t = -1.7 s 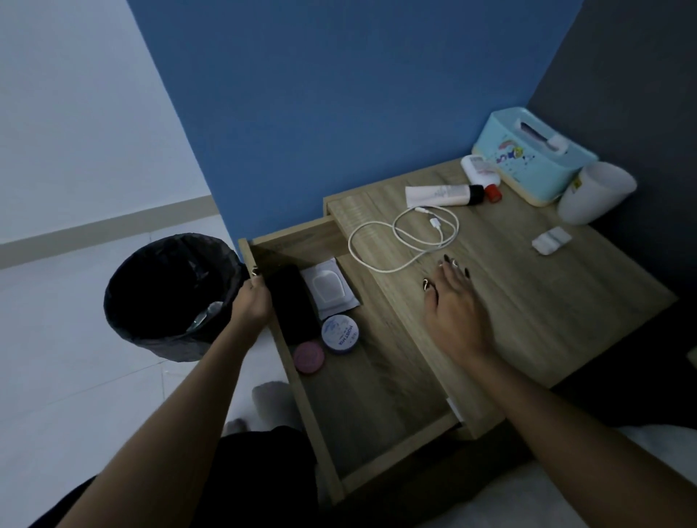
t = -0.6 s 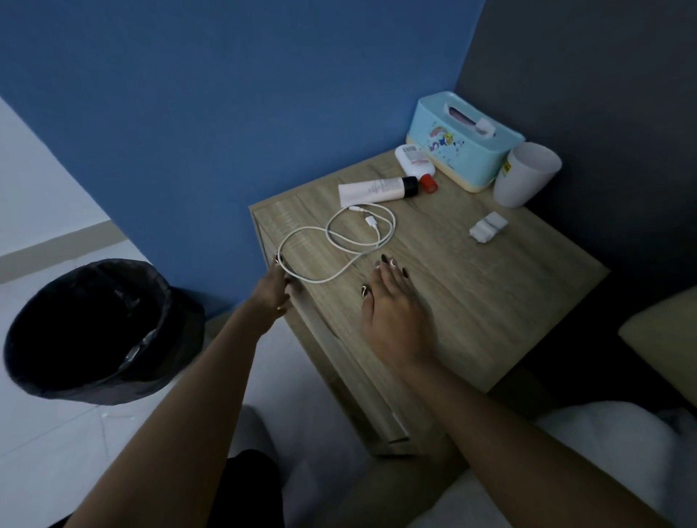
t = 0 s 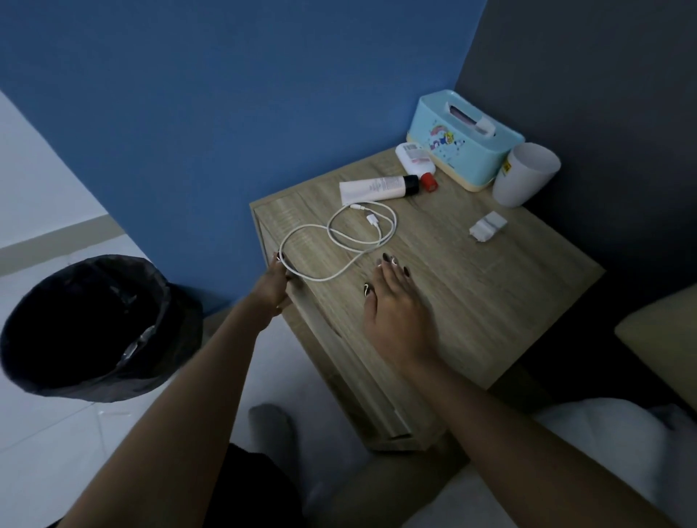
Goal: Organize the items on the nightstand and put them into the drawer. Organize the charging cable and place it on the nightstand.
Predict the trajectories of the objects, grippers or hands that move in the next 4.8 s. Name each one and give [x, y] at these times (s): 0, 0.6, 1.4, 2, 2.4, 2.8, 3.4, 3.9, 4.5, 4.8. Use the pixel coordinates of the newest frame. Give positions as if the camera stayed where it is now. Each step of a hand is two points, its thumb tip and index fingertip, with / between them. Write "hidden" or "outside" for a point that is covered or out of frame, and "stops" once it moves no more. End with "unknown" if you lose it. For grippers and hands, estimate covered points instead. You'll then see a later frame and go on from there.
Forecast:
wooden drawer: [335, 348] [313, 320] [313, 320] hidden hidden hidden hidden hidden hidden hidden
white charging cable: [339, 238] [339, 238] [354, 240] [453, 120] [532, 57] [584, 23] outside outside outside outside
left hand: [285, 251]/[291, 259] [258, 255]/[267, 263] [331, 203]/[335, 201] outside outside outside outside unknown
right hand: [374, 290]/[382, 267] [376, 294]/[379, 275] [372, 223]/[390, 224] [467, 46]/[471, 39] outside outside outside outside outside outside

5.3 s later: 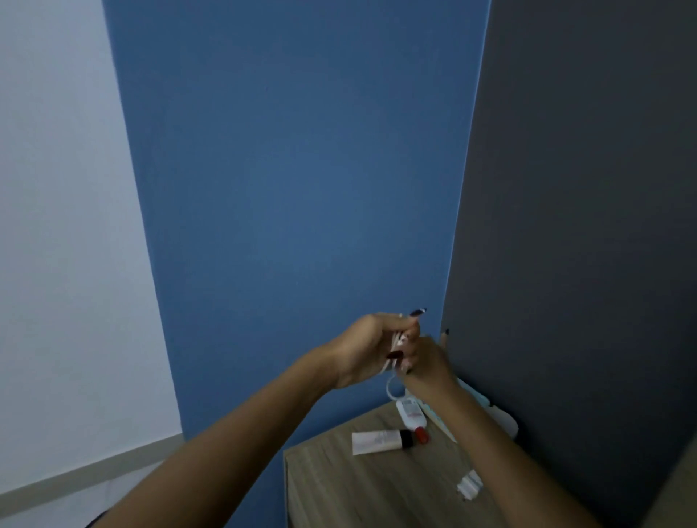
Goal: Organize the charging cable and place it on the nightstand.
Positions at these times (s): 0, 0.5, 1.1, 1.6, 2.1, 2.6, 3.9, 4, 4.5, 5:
white charging cable: [395, 351] [351, 308] [383, 310] [343, 263] [384, 301] [376, 283] [354, 271] [356, 273] [368, 285] [378, 294]
left hand: [416, 325]/[404, 342] [365, 311]/[361, 334] [402, 290]/[380, 306] [361, 264]/[364, 288] [400, 280]/[375, 321] [390, 247]/[360, 293] [341, 254]/[343, 268] [342, 256]/[346, 269] [360, 265]/[362, 275] [369, 266]/[365, 290]
right hand: [396, 347]/[401, 362] [352, 377]/[378, 386] [397, 270]/[395, 288] [358, 324]/[339, 327] [403, 278]/[378, 285] [387, 261]/[390, 283] [353, 293]/[352, 290] [357, 289]/[358, 282] [367, 282]/[384, 259] [367, 300]/[358, 299]

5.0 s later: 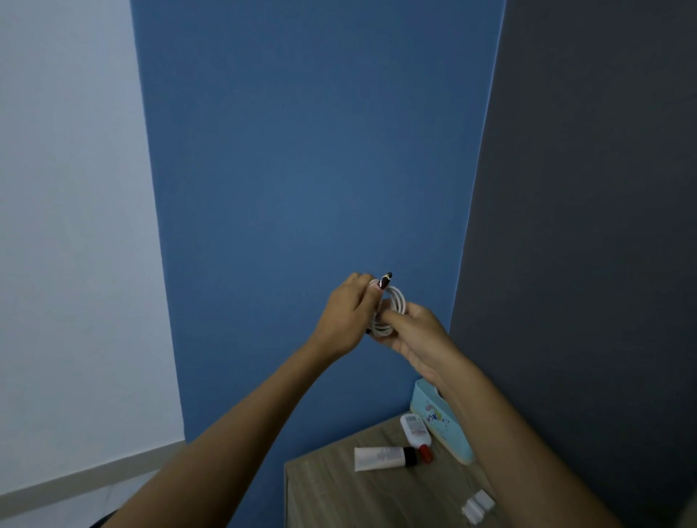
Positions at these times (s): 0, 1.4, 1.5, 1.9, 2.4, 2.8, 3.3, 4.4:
white charging cable: [387, 308] [419, 324] [430, 326] [419, 314] [415, 332] [416, 344] [469, 369] outside
left hand: [378, 280]/[373, 304] [414, 303]/[421, 318] [424, 309]/[426, 318] [407, 306]/[409, 314] [402, 329]/[406, 334] [405, 332]/[408, 342] [417, 342]/[426, 353] [484, 507]/[478, 482]
right hand: [375, 314]/[366, 313] [410, 325]/[408, 329] [416, 323]/[414, 327] [427, 324]/[416, 322] [435, 338]/[430, 330] [433, 350]/[435, 342] [483, 376]/[486, 371] outside

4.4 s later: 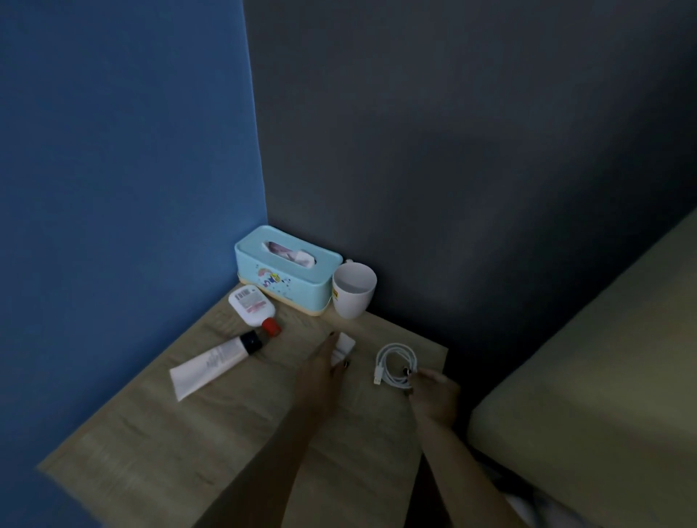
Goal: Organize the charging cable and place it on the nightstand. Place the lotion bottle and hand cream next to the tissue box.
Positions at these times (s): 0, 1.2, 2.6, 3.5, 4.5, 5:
white charging cable: [395, 366] [400, 351] stops
white charger plug: [343, 348] [363, 338] stops
hand cream tube with black cap: [213, 364] [213, 364] [213, 364] [213, 364] [265, 394] [309, 414]
left hand: [345, 355]/[333, 330] [368, 348]/[354, 320] [220, 418]/[220, 418] [142, 436]/[149, 428] [167, 363]/[174, 352] [257, 327]/[263, 307]
right hand: [411, 375]/[411, 372] [414, 355]/[421, 352] [380, 398]/[389, 396] [284, 434]/[287, 408] [288, 428]/[284, 392] [316, 418]/[306, 393]

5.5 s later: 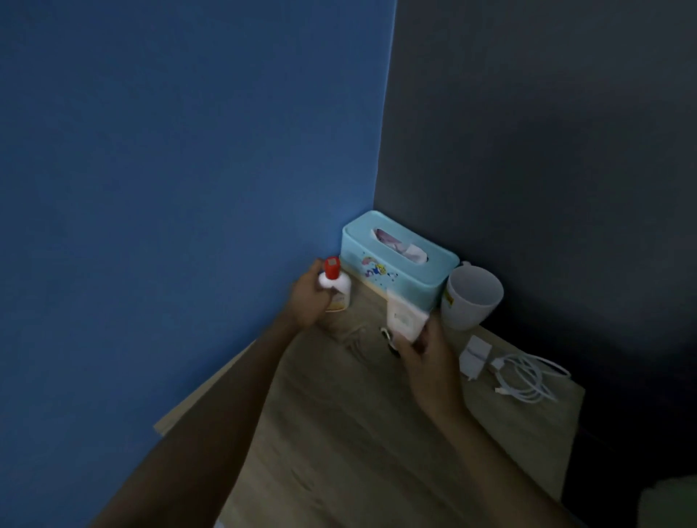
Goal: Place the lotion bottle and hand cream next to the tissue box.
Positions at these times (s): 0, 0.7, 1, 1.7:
hand cream tube with black cap: [405, 322] [387, 305] [386, 296] [393, 290]
left hand: [333, 290]/[335, 271] [362, 308]/[338, 270] [364, 308]/[329, 272] [353, 301]/[324, 276]
right hand: [395, 336]/[402, 320] [374, 330]/[389, 309] [377, 324]/[385, 308] [386, 321]/[394, 307]

